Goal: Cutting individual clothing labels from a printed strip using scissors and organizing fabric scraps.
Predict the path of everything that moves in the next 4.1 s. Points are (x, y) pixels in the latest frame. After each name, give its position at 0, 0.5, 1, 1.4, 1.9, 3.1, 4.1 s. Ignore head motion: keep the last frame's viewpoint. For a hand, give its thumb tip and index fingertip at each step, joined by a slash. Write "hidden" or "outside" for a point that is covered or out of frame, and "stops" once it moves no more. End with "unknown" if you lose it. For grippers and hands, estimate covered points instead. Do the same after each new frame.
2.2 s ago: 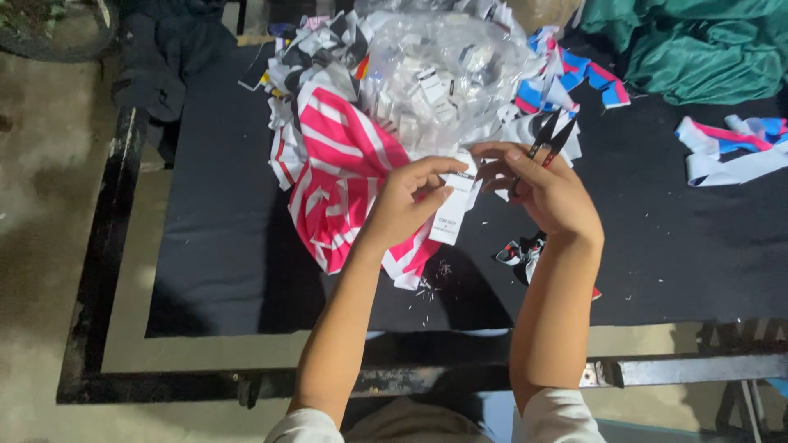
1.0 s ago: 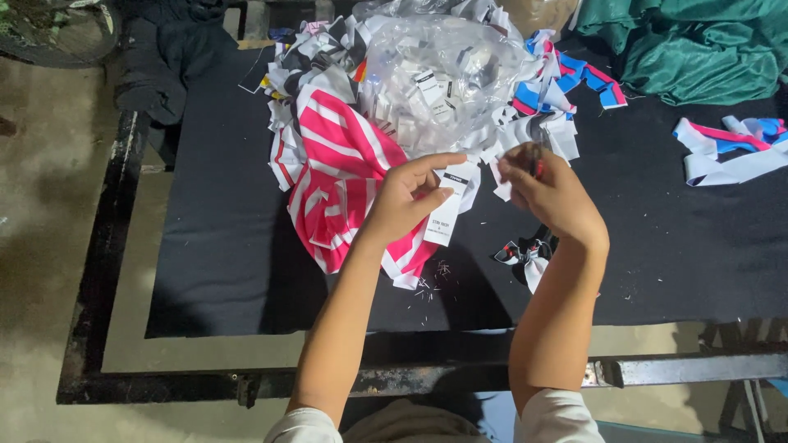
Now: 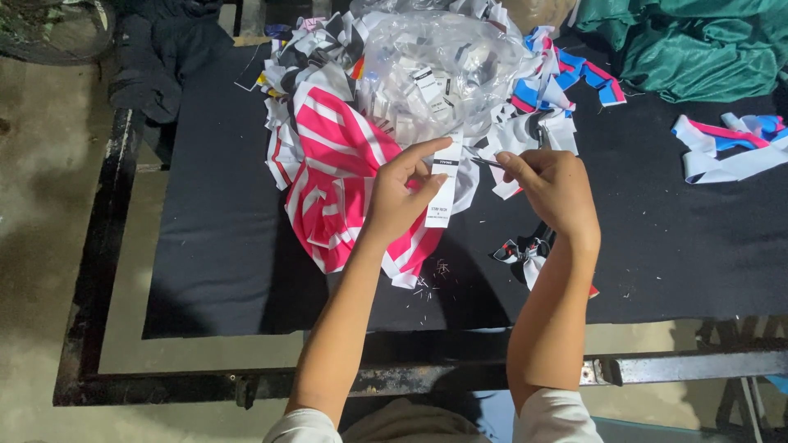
small thread snips with red and green handles: (494, 162) (478, 165) (475, 164) (475, 164) (475, 164) (473, 163) (512, 167)
white printed label strip: (448, 156) (454, 164) (460, 166) (460, 167) (460, 167) (460, 167) (467, 168)
left hand: (443, 174)/(447, 142) (447, 181)/(454, 151) (452, 185)/(459, 155) (453, 185)/(460, 155) (453, 186)/(461, 155) (454, 186)/(460, 154) (456, 186)/(459, 146)
right hand: (503, 149)/(506, 174) (481, 155)/(489, 172) (478, 153)/(486, 170) (478, 154)/(484, 172) (477, 153)/(485, 173) (473, 153)/(481, 174) (483, 168)/(492, 164)

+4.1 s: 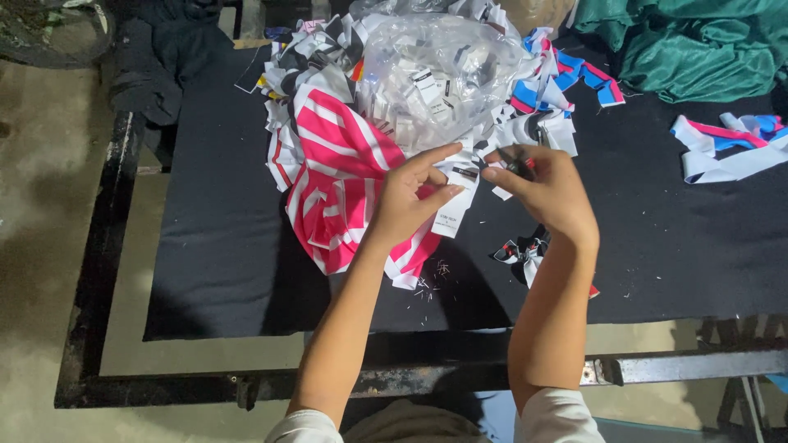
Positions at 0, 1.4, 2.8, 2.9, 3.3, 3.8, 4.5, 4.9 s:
small thread snips with red and green handles: (512, 166) (491, 176) (493, 148) (494, 145) (494, 142) (496, 139) (499, 139) (508, 141)
white printed label strip: (467, 167) (459, 180) (458, 182) (458, 183) (459, 183) (459, 184) (458, 182) (450, 164)
single white clothing label: (453, 206) (454, 182) (448, 163) (449, 162) (450, 161) (451, 160) (452, 160) (474, 149)
left hand: (456, 186)/(459, 146) (451, 181)/(459, 157) (450, 171)/(444, 154) (449, 172)/(443, 153) (451, 173)/(445, 152) (450, 171)/(445, 151) (451, 172)/(445, 152) (452, 172)/(444, 161)
right hand: (483, 168)/(491, 163) (461, 189)/(463, 177) (464, 162)/(478, 147) (462, 159)/(475, 144) (460, 156)/(473, 143) (461, 158)/(472, 143) (464, 157)/(474, 145) (474, 146)/(482, 146)

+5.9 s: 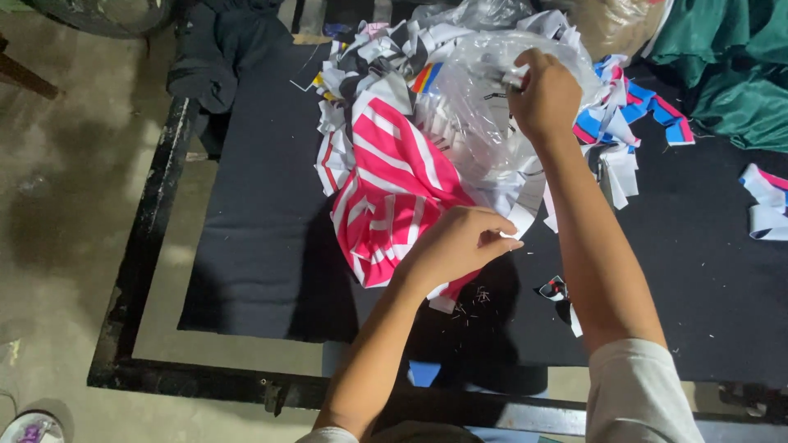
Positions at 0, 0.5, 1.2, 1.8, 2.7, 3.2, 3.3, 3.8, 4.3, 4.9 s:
small thread snips with red and green handles: (510, 78) (468, 102) (468, 107) (475, 98) (501, 76) (579, 164) (599, 187) (551, 242) (546, 238) (546, 237)
white printed label strip: (517, 224) (520, 229) (519, 234) (521, 234) (521, 233) (522, 231) (532, 231) (529, 228) (510, 225) (511, 222)
left hand: (517, 244)/(513, 236) (522, 250)/(515, 246) (520, 252)/(526, 242) (517, 251)/(524, 242) (523, 256)/(506, 258) (514, 250)/(522, 240) (521, 255)/(529, 246) (514, 260)/(517, 239) (501, 235)/(507, 199) (496, 246)/(512, 193)
right hand: (522, 91)/(518, 65) (475, 126)/(492, 124) (476, 125)/(487, 118) (485, 116)/(485, 116) (503, 97)/(509, 102) (589, 156)/(566, 163) (576, 189)/(555, 175) (575, 209)/(547, 200) (570, 208)/(543, 193) (569, 210)/(543, 192)

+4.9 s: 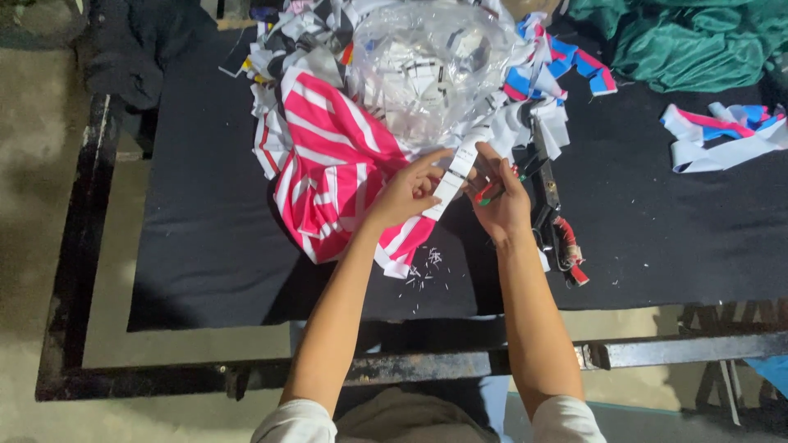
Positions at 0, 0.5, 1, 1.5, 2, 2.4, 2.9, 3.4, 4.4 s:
small thread snips with red and green handles: (488, 191) (482, 185) (498, 174) (473, 182) (463, 180) stops
left hand: (440, 204)/(447, 150) (446, 183)/(445, 148) (439, 179)/(446, 160) (440, 180)/(447, 160) (440, 184)/(448, 161) stops
right hand: (504, 161)/(480, 148) (490, 161)/(469, 159) (496, 182)/(497, 186) (481, 174)/(477, 194) (473, 172)/(470, 189) (472, 172)/(469, 190) (471, 173)/(469, 191) (471, 174)/(470, 189) (464, 172)/(461, 185)

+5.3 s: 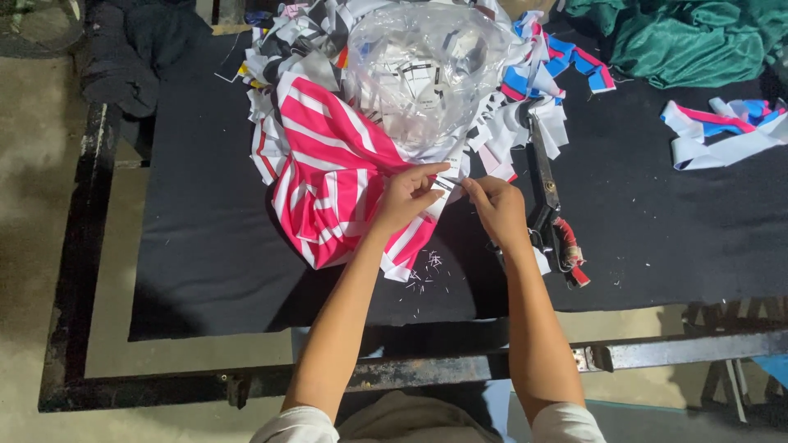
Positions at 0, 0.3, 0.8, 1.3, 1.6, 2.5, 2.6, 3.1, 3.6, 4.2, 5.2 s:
small thread snips with red and green handles: (458, 181) (456, 183) (463, 177) (496, 190) stops
white printed label strip: (446, 182) (445, 184) (444, 178) (440, 190) (436, 183) (484, 114) (490, 118) hidden hidden hidden hidden
pink and white striped garment: (340, 174) (340, 174) (340, 174) (340, 174) (340, 174) (340, 174) (341, 175) (342, 177) (366, 189) (385, 212) (386, 210)
left hand: (440, 192)/(448, 165) (442, 193)/(449, 167) (440, 190)/(443, 159) (439, 201)/(441, 163) (430, 195)/(429, 187) (414, 189)/(419, 182) (416, 187)/(420, 183) (410, 204)/(418, 182) (379, 185)/(378, 169) (395, 216)/(399, 207) (386, 188)/(373, 179)
right hand: (465, 177)/(461, 192) (462, 175)/(458, 191) (467, 176)/(467, 181) (439, 202)/(439, 202) (449, 160)/(450, 160) (507, 68)/(516, 86) (490, 129)/(498, 123) (518, 137)/(526, 112) (451, 199)/(453, 188) (498, 189)/(500, 173) (464, 213)/(470, 206)

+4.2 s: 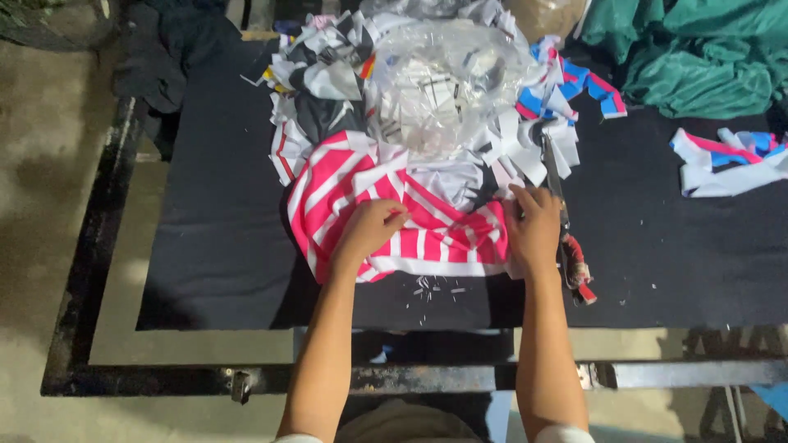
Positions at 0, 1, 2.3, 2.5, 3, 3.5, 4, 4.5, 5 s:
pink and white striped garment: (396, 218) (396, 216) (463, 241) (471, 245) (459, 93) (429, 142) (394, 156) (389, 161) (388, 175)
left hand: (405, 222)/(409, 214) (397, 195)/(386, 185) (404, 235)/(393, 221) (394, 284)/(400, 234) (376, 37)/outside (343, 197)/(331, 196) (360, 191)/(338, 161) (375, 200)/(359, 205) (423, 222)/(407, 202)
right hand: (508, 201)/(509, 186) (473, 224)/(479, 217) (623, 207)/(638, 196) (624, 188)/(628, 189) (605, 1)/outside (508, 205)/(523, 203) (491, 206)/(501, 211) (497, 212)/(501, 211) (519, 204)/(517, 207)

